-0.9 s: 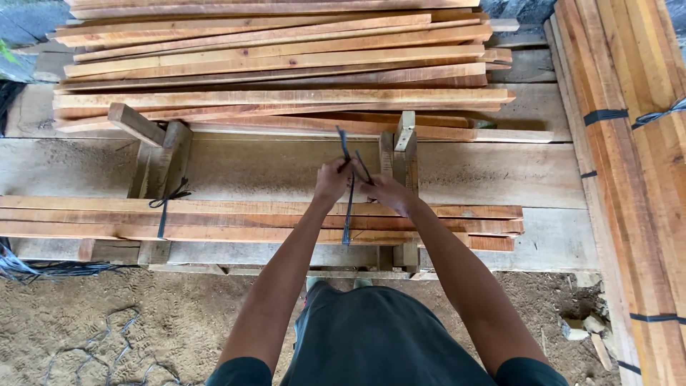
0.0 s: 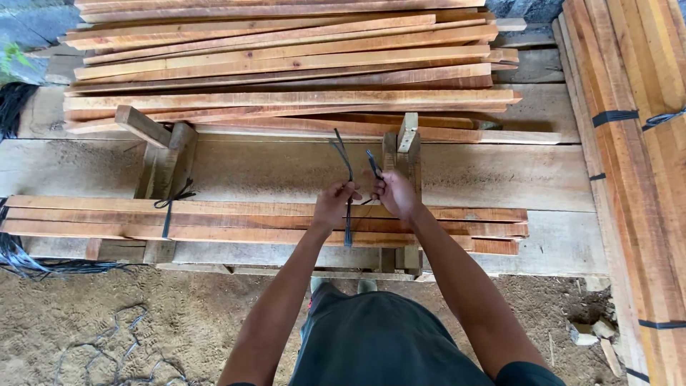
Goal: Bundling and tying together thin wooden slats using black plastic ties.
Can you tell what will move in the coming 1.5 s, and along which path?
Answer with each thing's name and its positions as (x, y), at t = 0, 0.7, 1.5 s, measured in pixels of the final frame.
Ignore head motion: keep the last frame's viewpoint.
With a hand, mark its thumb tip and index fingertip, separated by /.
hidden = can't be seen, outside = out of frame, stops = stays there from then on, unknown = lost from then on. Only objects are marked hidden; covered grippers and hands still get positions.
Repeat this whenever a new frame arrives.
black plastic tie: (350, 195) (363, 196) (367, 193)
left hand: (351, 183)/(357, 186) (366, 186)/(363, 188) (368, 186)/(367, 185)
right hand: (377, 170)/(380, 175) (373, 179)/(374, 175) (371, 185)/(369, 184)

